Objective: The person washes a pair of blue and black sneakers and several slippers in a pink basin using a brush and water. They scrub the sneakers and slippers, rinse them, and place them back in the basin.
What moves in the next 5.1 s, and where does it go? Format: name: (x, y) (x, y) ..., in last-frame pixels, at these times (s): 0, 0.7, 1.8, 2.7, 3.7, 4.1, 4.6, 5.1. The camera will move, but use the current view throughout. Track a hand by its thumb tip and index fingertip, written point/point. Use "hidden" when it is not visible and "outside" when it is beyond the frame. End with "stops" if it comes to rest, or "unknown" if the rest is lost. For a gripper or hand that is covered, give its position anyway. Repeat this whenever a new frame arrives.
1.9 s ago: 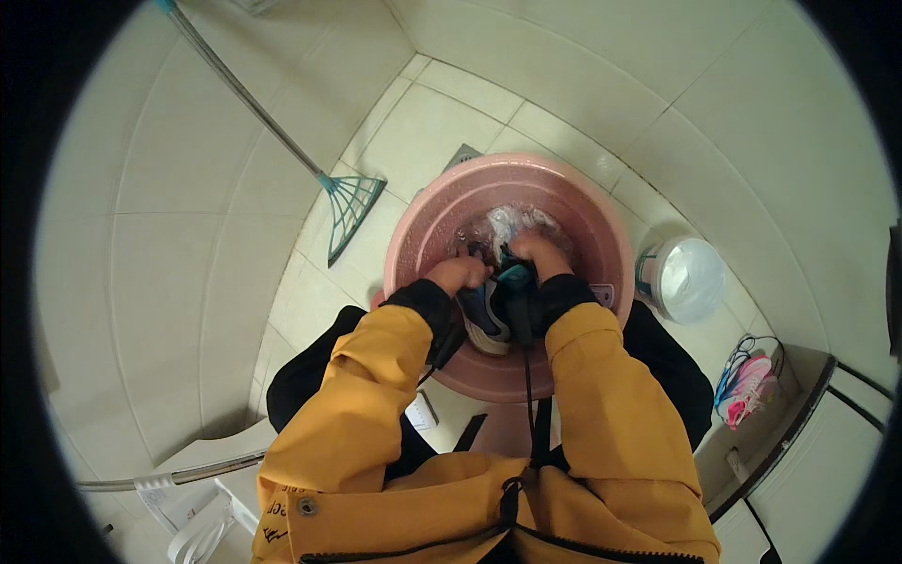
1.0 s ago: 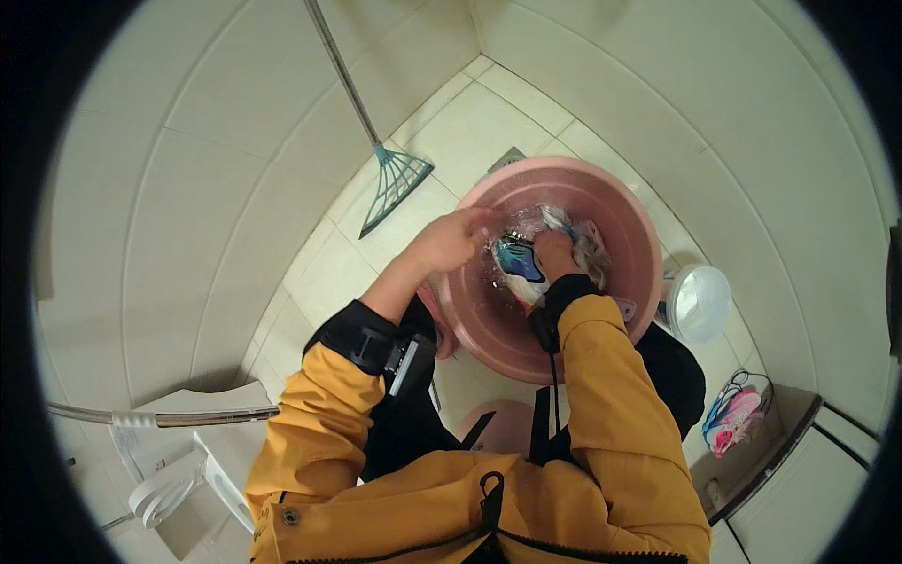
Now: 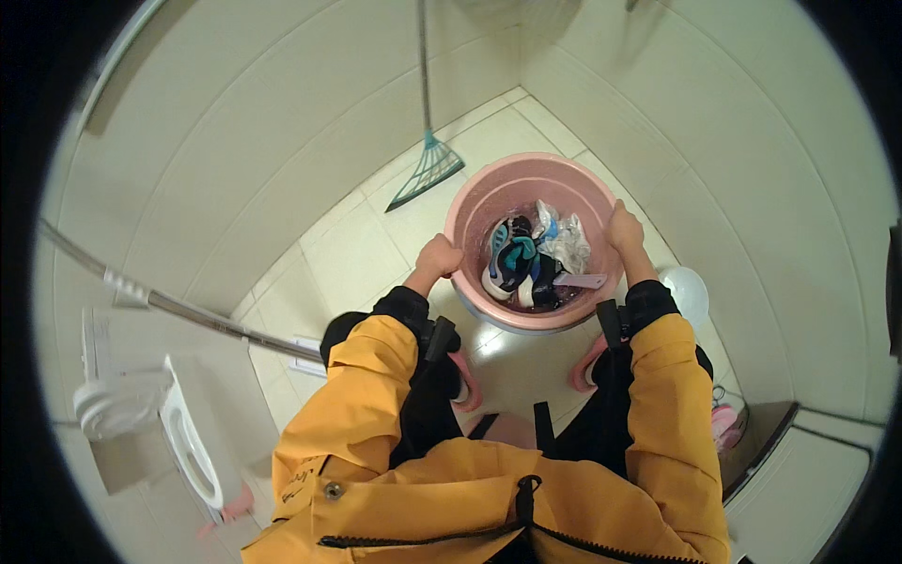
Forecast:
pink plastic basin: (533, 241) (407, 260) (410, 259) (405, 258) (411, 266) stops
blue and black sneaker: (505, 257) (505, 257) (505, 257) (505, 257) (422, 295) (413, 304) (441, 306) (397, 259)
lilac scrub brush: (579, 281) (579, 281) (579, 281) (456, 268) hidden hidden hidden (331, 283)
small white plastic tub: (684, 295) (673, 300) (500, 213) (480, 186) stops
pink bucket with light blue handle: (519, 329) (448, 334) hidden (447, 333) hidden hidden hidden hidden
left hand: (456, 255)/(446, 257) (337, 277)/(326, 283) (338, 278)/(326, 278) (359, 313)/(356, 322) (425, 306)/(426, 310) (376, 289)/(373, 275) (356, 285)/(353, 276) (356, 265)/(382, 260)
right hand: (610, 221)/(617, 205) (664, 284)/(686, 279) (477, 171)/(485, 182) (476, 295)/(474, 293) (437, 299)/(444, 268) (413, 279)/(409, 271) (422, 284)/(423, 278) (385, 231)/(381, 226)

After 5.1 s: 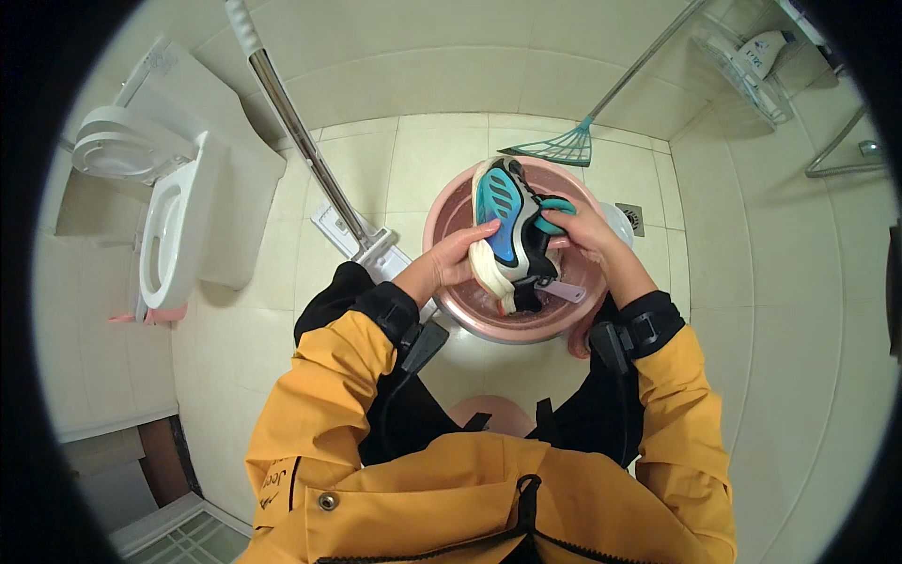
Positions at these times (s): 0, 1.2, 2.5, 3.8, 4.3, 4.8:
blue and black sneaker: (507, 228) (500, 180) (506, 174) (454, 163) (445, 162) (457, 164)
blue and black sneaker: (521, 296) (521, 296) (521, 296) (521, 296) (521, 296) (501, 259)
left hand: (495, 220)/(513, 230) (502, 215)/(472, 170) (495, 181)/(470, 152) (451, 190)/(416, 161) (447, 196)/(413, 168) (461, 196)/(426, 167)
right hand: (542, 213)/(536, 201) (500, 211)/(492, 202) (522, 213)/(511, 209) (465, 271)/(482, 274) (486, 282)/(491, 278) (509, 268)/(516, 269)

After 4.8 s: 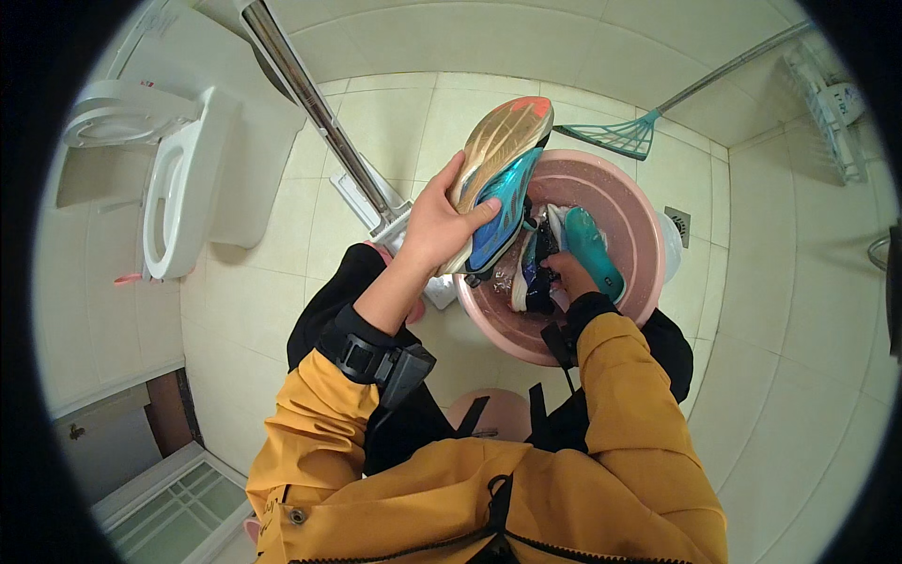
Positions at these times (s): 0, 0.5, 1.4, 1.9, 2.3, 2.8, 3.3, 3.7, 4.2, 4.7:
blue and black sneaker: (499, 183) (503, 180) (536, 219) (540, 257) (543, 285) stops
blue and black sneaker: (534, 268) (524, 265) (605, 268) (578, 294) (542, 257) (526, 215) (584, 231) (583, 212) (570, 217) (546, 188)
lilac scrub brush: hidden hidden (625, 336) (652, 343) (586, 304) (581, 301) (524, 316) stops
left hand: (498, 204)/(459, 156) (500, 200)/(466, 151) (547, 256)/(506, 196) (545, 227)/(543, 223) (510, 213)/(510, 187) (463, 185)/(483, 181) (510, 196)/(524, 181) (532, 171)/(536, 161) (534, 186)/(531, 162) (524, 168)/(508, 143)
right hand: (540, 261)/(547, 262) (535, 242)/(532, 244) (634, 234)/(606, 224) (599, 229)/(583, 222) (563, 283)/(577, 215) (578, 291)/(592, 246) (544, 249)/(528, 223) (540, 217)/(532, 199) (557, 227)/(561, 239) (575, 253)/(574, 258)

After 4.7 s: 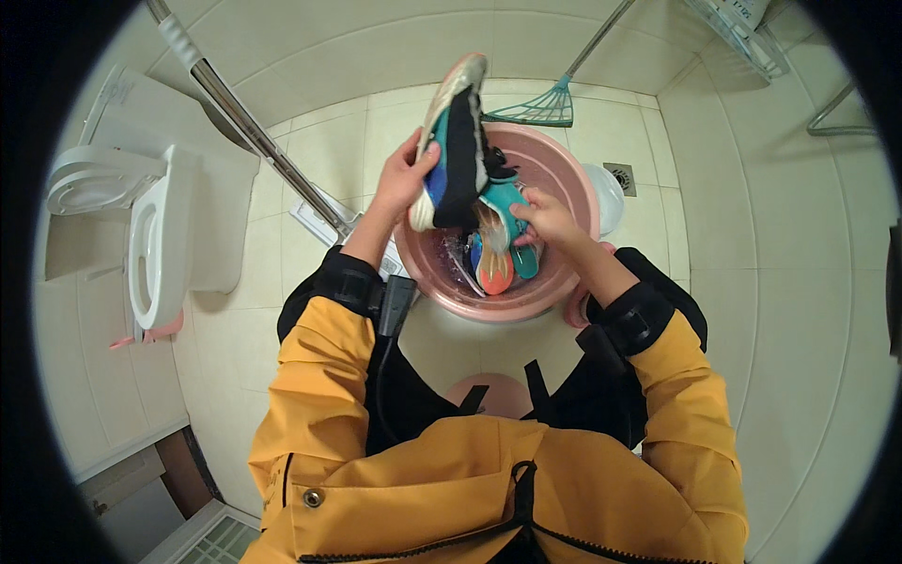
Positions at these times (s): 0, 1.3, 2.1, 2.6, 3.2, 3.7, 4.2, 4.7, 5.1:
blue and black sneaker: (451, 147) (468, 225) (471, 243) stops
teal insole: (524, 258) (524, 258) (524, 258) (510, 248) (509, 230) (511, 233) (516, 215) (487, 229) (493, 226)
teal insole: (506, 207) (515, 203) (525, 223) (514, 203) (507, 214) (512, 219) (534, 186) (513, 214) (525, 215)
left hand: (442, 146)/(429, 133) (473, 242)/(457, 203) (451, 252)/(454, 249) (463, 241)/(456, 240) (450, 209)/(445, 198) (446, 196)/(441, 190) (462, 194)/(458, 187) (467, 185)/(468, 179) (205, 352)/(205, 339)
right hand: (509, 210)/(510, 214) (524, 223)/(536, 200) (518, 246)/(520, 246) (512, 204)/(523, 203) (507, 217)/(511, 215) (507, 211)/(509, 209) (533, 175)/(536, 172) (506, 197)/(498, 189) (479, 177)/(484, 136)

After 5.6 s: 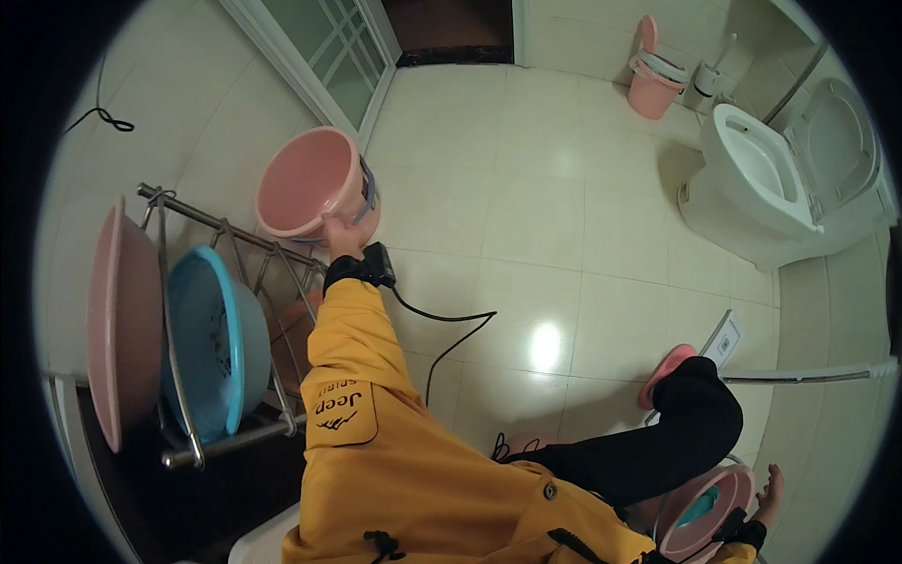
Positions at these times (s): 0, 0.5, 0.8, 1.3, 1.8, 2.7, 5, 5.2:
pink bucket with grey-blue handle: (318, 189) (332, 205) (376, 188) (879, 291) outside outside outside outside
left hand: (341, 205)/(344, 209) (352, 216)/(347, 216) (392, 209)/(391, 202) (812, 305)/(817, 305) outside (746, 492)/(743, 490) (735, 488)/(732, 489) (734, 489)/(731, 490)
right hand: (770, 472)/(775, 467) (776, 510)/(776, 497) (785, 512)/(787, 507) unknown

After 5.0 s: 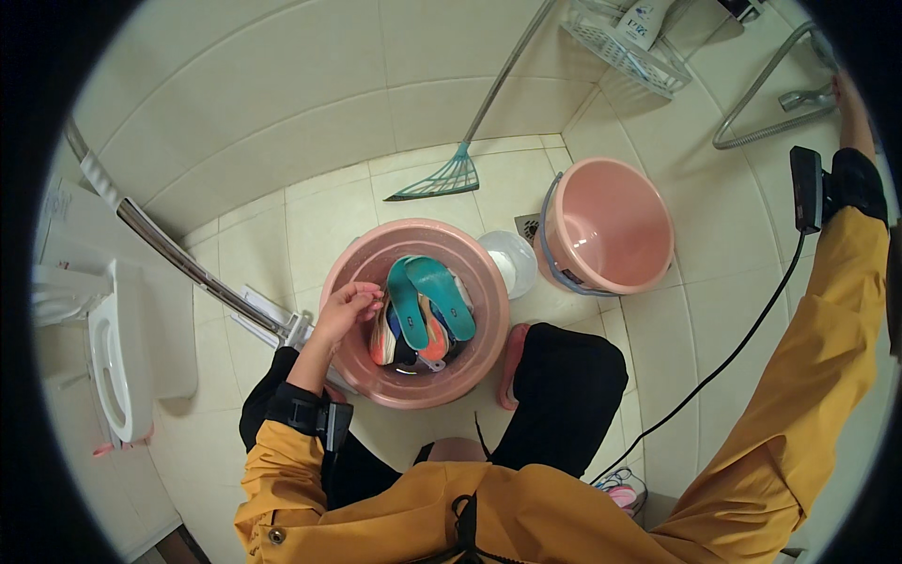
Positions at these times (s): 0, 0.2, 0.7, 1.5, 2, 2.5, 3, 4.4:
small white plastic tub: (510, 264) (510, 264) (510, 264) (510, 264) (510, 264) (525, 321) (511, 363) hidden
left hand: (369, 292)/(376, 288) (369, 293)/(377, 287) (375, 292)/(383, 286) (386, 304)/(390, 299) (376, 313)/(382, 308) (390, 307)/(394, 301) (410, 322)/(406, 297) (408, 296)/(396, 286)

